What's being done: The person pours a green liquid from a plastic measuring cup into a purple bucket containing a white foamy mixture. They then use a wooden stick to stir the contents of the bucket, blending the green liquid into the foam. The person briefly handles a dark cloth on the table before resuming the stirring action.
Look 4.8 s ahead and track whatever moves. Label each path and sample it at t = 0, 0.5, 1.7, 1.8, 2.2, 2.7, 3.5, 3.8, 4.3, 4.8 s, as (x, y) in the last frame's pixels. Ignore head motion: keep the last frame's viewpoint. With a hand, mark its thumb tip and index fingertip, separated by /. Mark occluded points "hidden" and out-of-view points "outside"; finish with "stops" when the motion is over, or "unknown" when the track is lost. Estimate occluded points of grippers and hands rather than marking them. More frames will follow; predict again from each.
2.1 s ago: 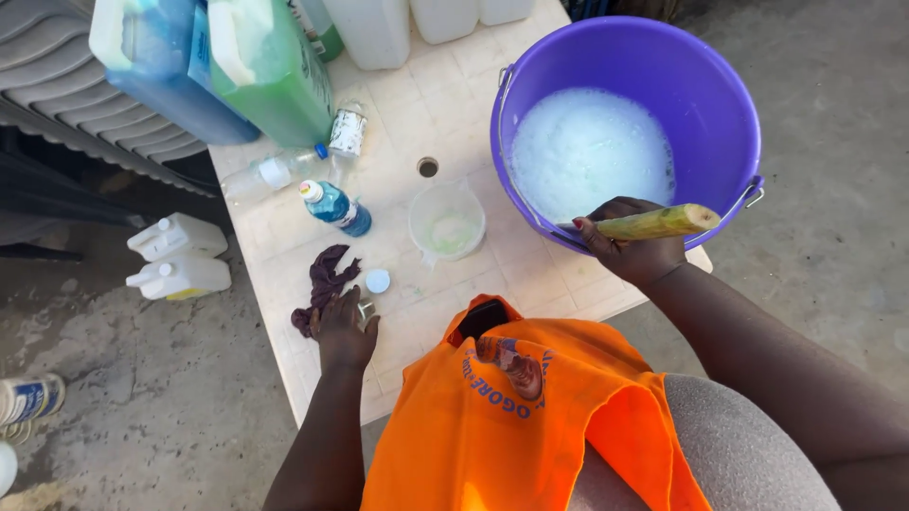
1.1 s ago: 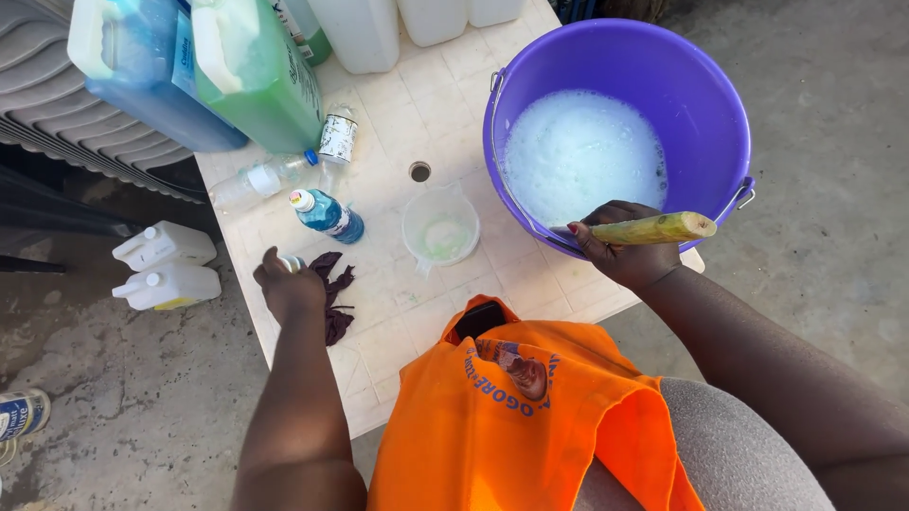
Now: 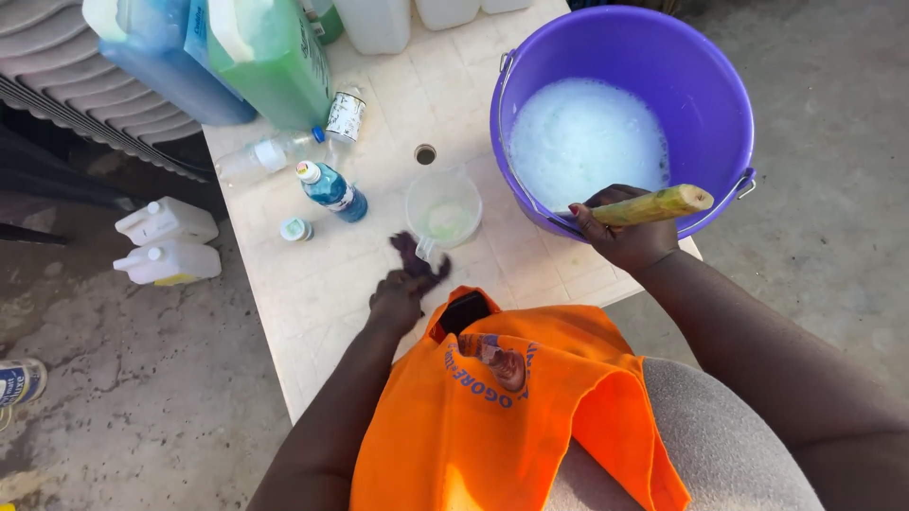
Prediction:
wooden stirring stick: (648, 207) (640, 210) (630, 211) (630, 211) (627, 213) (624, 217) (625, 219) (630, 217) (625, 213) (640, 204)
dark purple cloth: (416, 270) (359, 317) (410, 312) (415, 310) (415, 310) (415, 310) (460, 198) (470, 233) (335, 315) (408, 293)
clear plastic measuring cup: (443, 207) (443, 207) (443, 207) (443, 207) (415, 184) (386, 160) stops
left hand: (417, 291)/(429, 281) (362, 344)/(364, 311) (395, 322)/(398, 323) (406, 291)/(394, 270) (410, 228)/(407, 232) (398, 256)/(368, 246) (456, 227)/(441, 202) (488, 243)/(492, 229) (325, 321)/(333, 314) (524, 230)/(535, 197)
right hand: (573, 210)/(588, 216) (572, 208)/(585, 221) (566, 211)/(582, 219) (567, 211)/(584, 220) (566, 210)/(584, 220) (568, 208)/(581, 219) (569, 208)/(586, 219) (572, 208)/(589, 218) (567, 209)/(586, 220) (596, 203)/(600, 195)

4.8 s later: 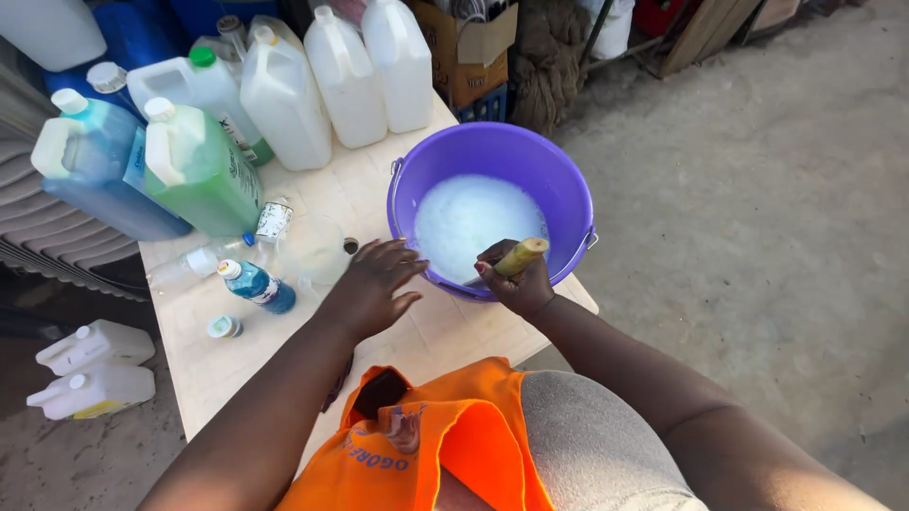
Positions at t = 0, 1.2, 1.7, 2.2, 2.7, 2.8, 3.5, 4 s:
wooden stirring stick: (511, 261) (518, 201) (530, 178) (594, 200) (544, 201) (579, 207) (585, 200) (513, 185)
left hand: (421, 294)/(425, 265) (439, 286)/(444, 288) (441, 284)/(446, 288) (441, 283)/(447, 285) (441, 282)/(449, 284) stops
right hand: (477, 264)/(480, 258) (501, 207)/(510, 208) (507, 169)/(514, 190) (596, 181)/(607, 197) (533, 202)/(546, 209) (566, 209)/(578, 217) (578, 195)/(589, 201) (504, 165)/(512, 179)

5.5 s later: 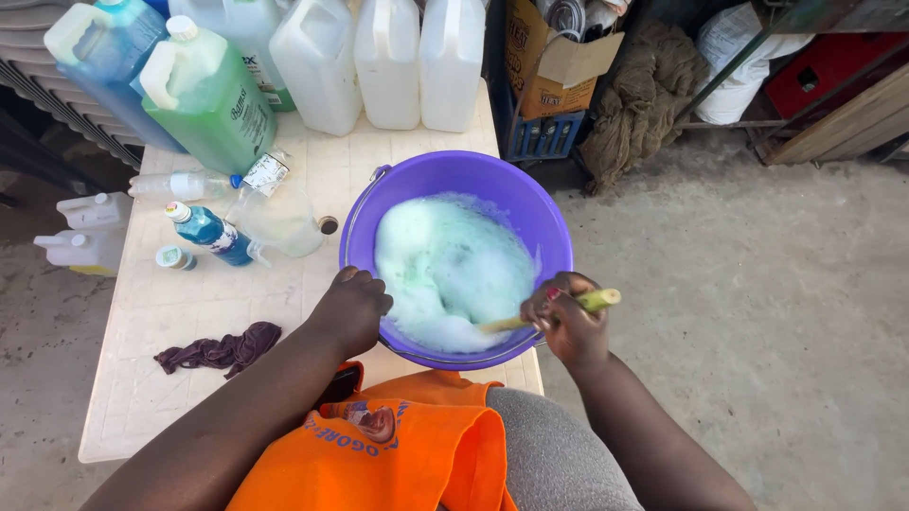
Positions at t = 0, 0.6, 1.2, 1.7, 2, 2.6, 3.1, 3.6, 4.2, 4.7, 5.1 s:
wooden stirring stick: (548, 312) (500, 229) (548, 289) (534, 298) (495, 280) (478, 247) (555, 317) (515, 255) (530, 248) (544, 299) (504, 272)
right hand: (544, 294)/(555, 310) (505, 206)/(508, 226) (547, 269)/(546, 296) (523, 286)/(540, 300) (489, 255)/(499, 277) (469, 228)/(475, 249) (560, 294)/(567, 320) (529, 219)/(532, 245) (537, 225)/(535, 247) (522, 282)/(537, 311) (520, 246)/(529, 266)

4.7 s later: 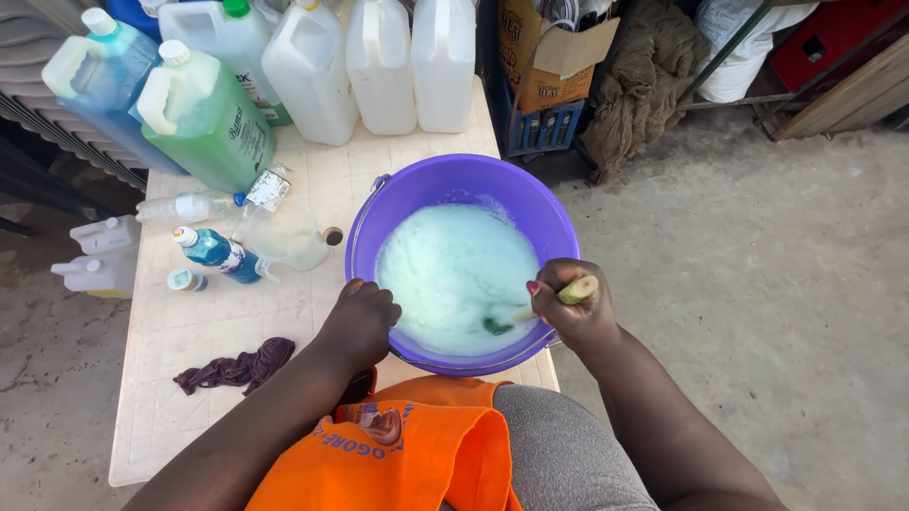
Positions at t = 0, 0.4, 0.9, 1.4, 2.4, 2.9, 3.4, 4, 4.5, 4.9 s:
wooden stirring stick: (551, 301) (509, 275) (545, 249) (559, 309) (500, 257) (579, 270) (560, 304) (557, 312) (525, 308) (519, 261)
right hand: (527, 286)/(545, 313) (524, 247)/(534, 268) (557, 230)/(560, 245) (526, 300)/(544, 320) (496, 237)/(494, 249) (581, 232)/(587, 262) (543, 286)/(559, 295) (535, 299)/(554, 315) (516, 298)/(538, 312) (506, 246)/(507, 259)

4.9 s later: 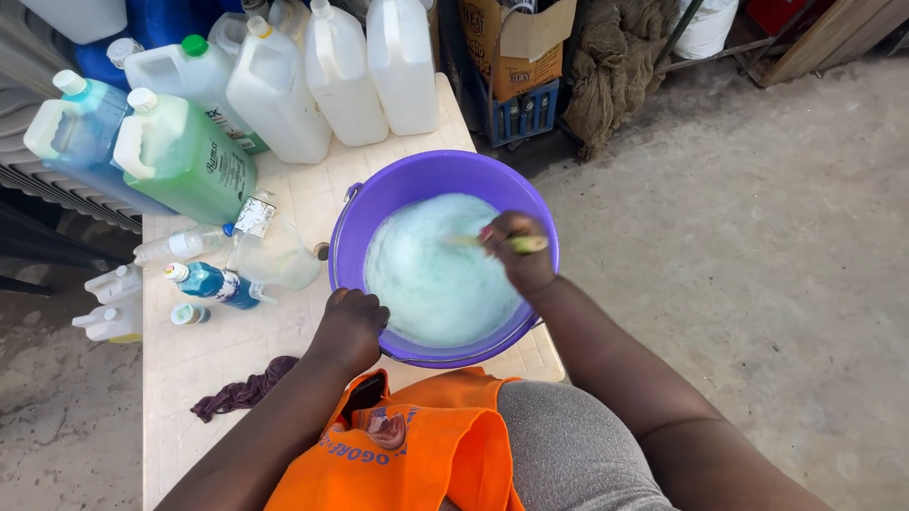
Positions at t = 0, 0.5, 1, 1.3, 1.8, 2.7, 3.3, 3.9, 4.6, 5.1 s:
wooden stirring stick: (497, 243) (517, 246) (534, 263) (476, 275) (488, 266) (502, 316) (443, 218) (516, 291) (474, 304) (450, 246)
left hand: (368, 331)/(377, 330) (369, 329)/(378, 332) (374, 328)/(379, 330) (372, 328)/(379, 329) (381, 332)/(376, 321) (367, 317)/(375, 316) stops
right hand: (482, 229)/(485, 242) (498, 225)/(515, 253) (512, 244)/(536, 266) (469, 261)/(485, 271) (497, 235)/(497, 263) (501, 281)/(505, 311) (436, 172)/(439, 206) (526, 250)/(536, 288) (472, 262)/(484, 292) (460, 209)/(471, 232)

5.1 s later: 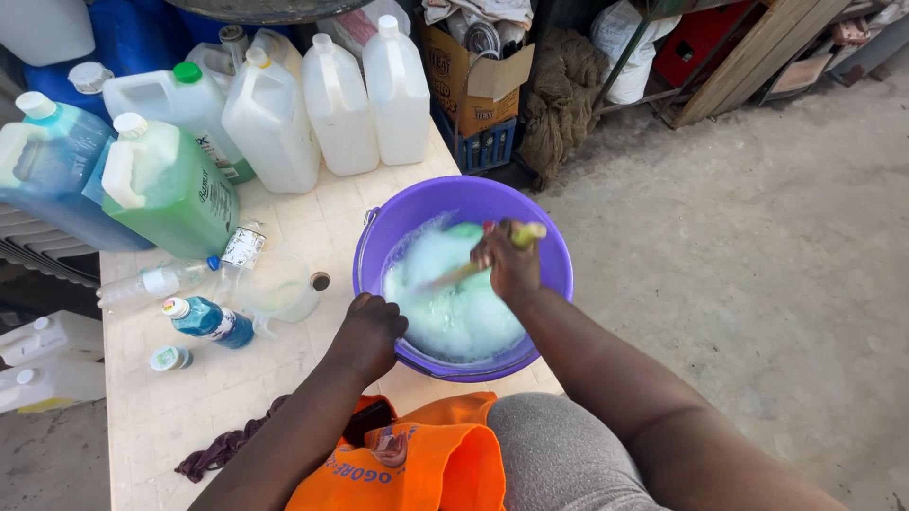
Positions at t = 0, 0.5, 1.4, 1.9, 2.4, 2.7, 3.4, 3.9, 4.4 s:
wooden stirring stick: (480, 263) (493, 289) (509, 281) (538, 328) (480, 256) (520, 322) (502, 288) (503, 302) (510, 300)
left hand: (386, 338)/(394, 341) (388, 336)/(395, 343) (388, 337)/(393, 343) (391, 336)/(394, 345) (386, 342)/(393, 345) (392, 338)/(395, 343) (386, 340)/(395, 342) (386, 339)/(394, 341) (391, 351)/(405, 320)
right hand: (488, 228)/(499, 248) (481, 260)/(498, 286) (493, 260)/(506, 285) (524, 310)/(546, 331) (465, 237)/(477, 260) (508, 301)/(530, 324) (481, 284)/(501, 296) (479, 306)/(506, 316) (503, 291)/(523, 303)

